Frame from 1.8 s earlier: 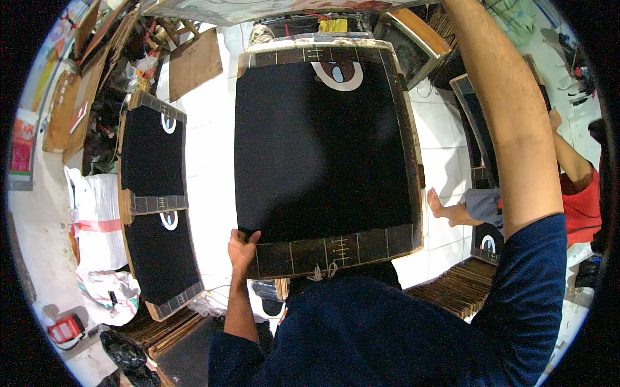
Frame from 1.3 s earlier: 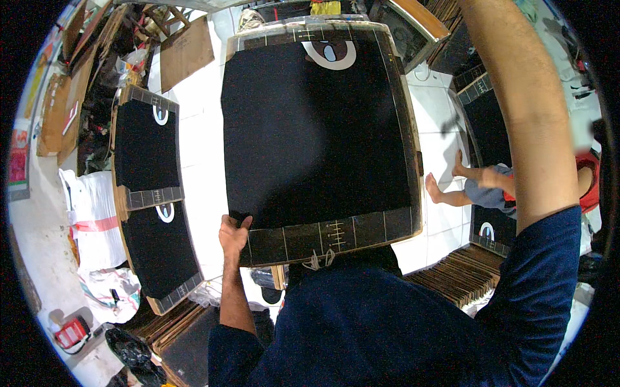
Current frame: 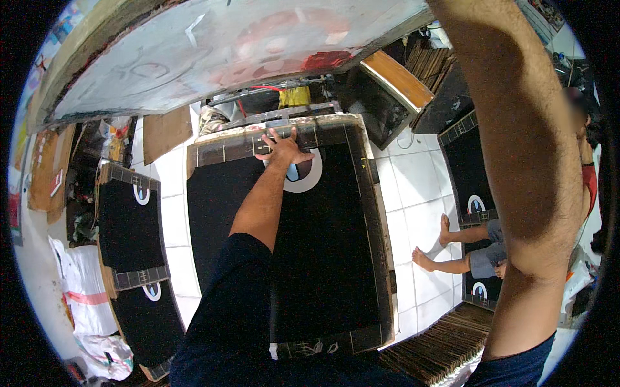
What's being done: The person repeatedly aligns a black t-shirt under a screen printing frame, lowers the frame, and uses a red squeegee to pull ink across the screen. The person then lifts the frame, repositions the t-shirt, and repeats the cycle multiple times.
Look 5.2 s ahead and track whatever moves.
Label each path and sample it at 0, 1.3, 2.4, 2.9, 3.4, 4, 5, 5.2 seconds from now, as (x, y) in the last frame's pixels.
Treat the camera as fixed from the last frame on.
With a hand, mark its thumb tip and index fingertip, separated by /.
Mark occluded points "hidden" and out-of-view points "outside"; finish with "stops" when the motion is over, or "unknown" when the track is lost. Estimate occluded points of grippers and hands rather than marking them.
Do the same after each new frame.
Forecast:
screen printing frame: (232, 50) (275, 206) (280, 209) (279, 205) (276, 211) (270, 215) (248, 92) (243, 99)
small squeegee with red ink: hidden (322, 131) (324, 148) (328, 170) (326, 149) (321, 134) hidden hidden
black t-shirt on board: (295, 242) (305, 315) (305, 315) (305, 315) (305, 315) (305, 315) (306, 229) (311, 231)
left hand: (315, 157)/(292, 129) (230, 277)/(252, 274) (286, 291)/(260, 275) (281, 287)/(259, 273) (273, 292)/(263, 277) (280, 291)/(264, 278) (260, 342)/(257, 341) (251, 342)/(252, 342)
right hand: outside (331, 220)/(335, 200) (334, 152)/(326, 140) (339, 173)/(333, 165) (330, 153)/(321, 136) (323, 261)/(324, 240) outside (340, 1)/outside

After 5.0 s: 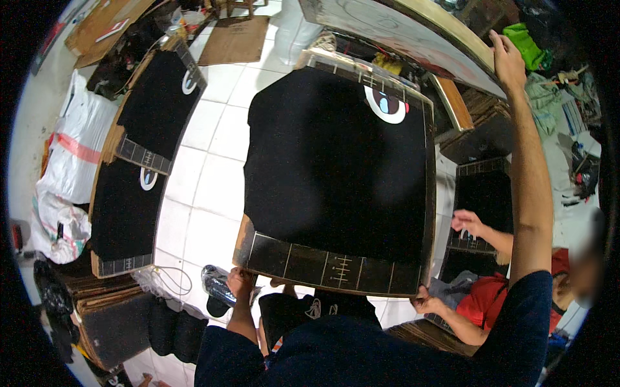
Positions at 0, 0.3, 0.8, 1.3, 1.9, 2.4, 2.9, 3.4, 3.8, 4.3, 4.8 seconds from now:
screen printing frame: (407, 37) (404, 38) (439, 55) (431, 54) (421, 52) (406, 44) (381, 33) (384, 26) (380, 25) (401, 25) (360, 126)
black t-shirt on board: (339, 176) (344, 179) (523, 249) (523, 249) (523, 249) (523, 249) (523, 249) (523, 249) hidden hidden hidden
black t-shirt on board: hidden hidden (149, 192) (185, 187) (338, 182) (340, 180) (342, 178) (340, 178) (341, 176) (340, 172) (356, 216)
left hand: (246, 268)/(242, 267) (239, 265)/(238, 266) (63, 257)/(65, 261) (104, 290)/(113, 296) (253, 230)/(237, 231) (252, 219)/(230, 216) (251, 214)/(230, 208) (249, 217)/(230, 208) (250, 216)/(230, 208) (248, 218)/(230, 210) (267, 145)/(280, 149)

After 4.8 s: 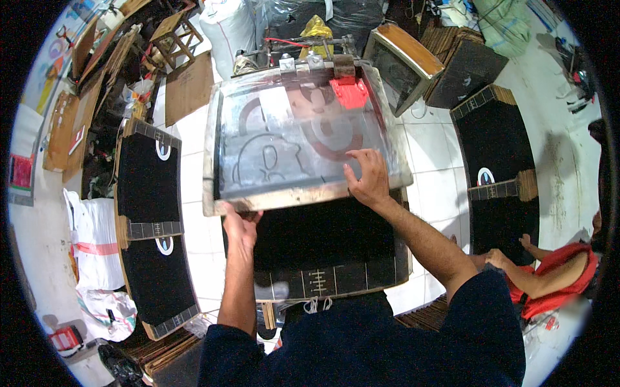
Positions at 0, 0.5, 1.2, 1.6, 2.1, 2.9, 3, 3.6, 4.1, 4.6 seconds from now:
screen printing frame: (300, 137) (302, 142) (299, 141) (299, 140) (299, 139) (308, 104) (302, 86) (297, 27) (292, 30) (304, 32)
small squeegee with red ink: (344, 69) (340, 73) (342, 80) (349, 103) (350, 88) (346, 47) stops
black t-shirt on board: (325, 247) (325, 247) (325, 247) (325, 247) (325, 247) (325, 247) (325, 247) (325, 247) (313, 195) (474, 179)
left hand: (221, 199)/(237, 194) (293, 220)/(267, 201) (294, 221)/(268, 202) (292, 217)/(270, 200) (278, 217)/(270, 202) (243, 177)/(216, 150) (194, 172)/(168, 156) (266, 297)/(270, 300) (251, 290)/(253, 292) (106, 329)/(108, 331)
right hand: (346, 164)/(350, 149) (347, 79)/(342, 62) (356, 86)/(349, 76) (360, 111)/(358, 102) (356, 95)/(351, 82) (360, 106)/(369, 87) (361, 53)/(371, 45) outside outside outside

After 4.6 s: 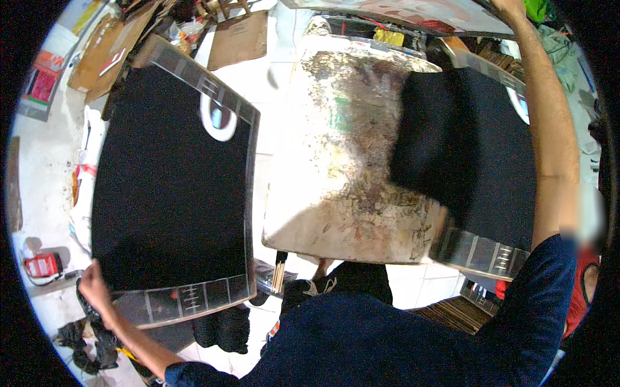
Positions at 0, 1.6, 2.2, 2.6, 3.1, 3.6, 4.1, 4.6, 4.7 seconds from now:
screen printing frame: (407, 14) outside outside (388, 75) (365, 110) (360, 115) stops
small squeegee with red ink: (458, 39) (458, 39) (458, 39) (458, 39) (421, 57) (415, 59) (418, 62) stops
black t-shirt on board: (174, 189) (353, 161) (354, 156) (372, 189) stops
left hand: (94, 259)/(96, 262) (269, 211)/(252, 209) (268, 206)/(249, 203) (260, 106)/(283, 95) (334, 177)/(315, 159) (337, 191)/(322, 162) stops
right hand: outside outside outside (443, 98)/(447, 96) (421, 80)/(422, 61) (416, 69)/(413, 58) (422, 71)/(416, 61) (421, 73)/(417, 61) (419, 76)/(416, 67)

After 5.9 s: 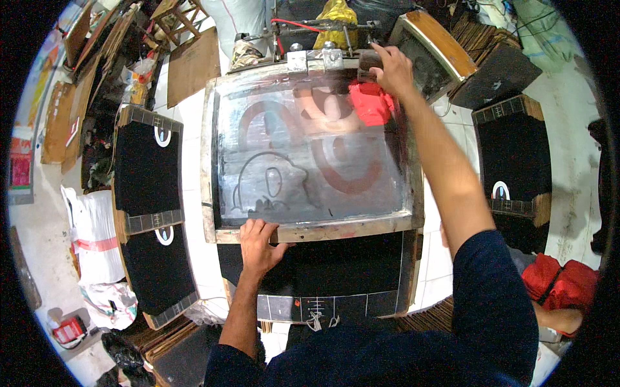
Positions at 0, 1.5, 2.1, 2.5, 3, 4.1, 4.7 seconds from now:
screen printing frame: (312, 150) (289, 10) (284, 2) outside (249, 26) (276, 38) (310, 150)
black t-shirt on board: (320, 271) (365, 185) (592, 205) (592, 205) (592, 205) (592, 205) hidden
black t-shirt on board: hidden hidden (123, 295) (164, 248) (306, 217) (319, 271) (319, 271)
left hand: (283, 242)/(276, 228) (266, 293)/(263, 290) (88, 325)/(91, 325) (136, 312)/(145, 319) (239, 261)/(228, 257) (232, 238)/(206, 227) (247, 229)/(252, 235)
right hand: (371, 69)/(373, 46) outside outside outside outside outside (374, 115)/(382, 88)

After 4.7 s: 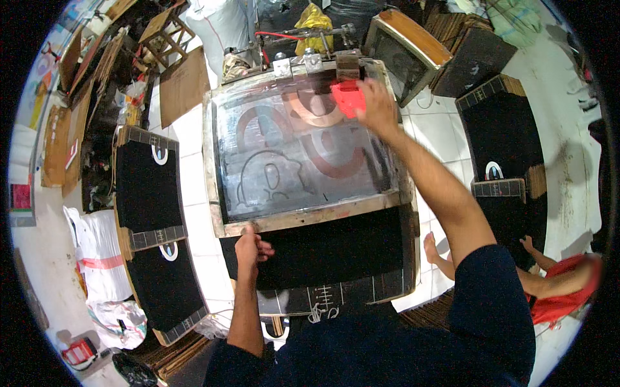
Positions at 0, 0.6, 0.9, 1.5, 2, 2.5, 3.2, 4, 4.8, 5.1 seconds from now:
screen printing frame: (302, 147) (304, 146) (302, 147) (302, 145) (298, 148) (296, 145) (250, 44) (263, 9) (248, 12) (249, 6)
small squeegee with red ink: (348, 69) (345, 72) (355, 97) (356, 108) (355, 88) (346, 66) hidden hidden hidden hidden
black t-shirt on board: (325, 256) (325, 256) (325, 256) (325, 256) (325, 256) (325, 256) (325, 256) (312, 193) (451, 170) (451, 170)
black t-shirt on board: hidden hidden hidden hidden hidden hidden hidden hidden (201, 255) (138, 271)
left hand: (250, 226)/(256, 233) (295, 231)/(265, 216) (296, 232)/(265, 215) (291, 230)/(268, 215) (284, 233)/(268, 218) (284, 233)/(268, 219) (214, 238)/(217, 241) (283, 295)/(283, 294) (162, 270)/(165, 273) (99, 349)/(103, 347)
right hand: (356, 108)/(360, 82) (353, 76)/(350, 67) (364, 101)/(358, 90) (368, 112)/(363, 103) (361, 93)/(354, 80) (355, 110)/(357, 90) outside outside outside outside

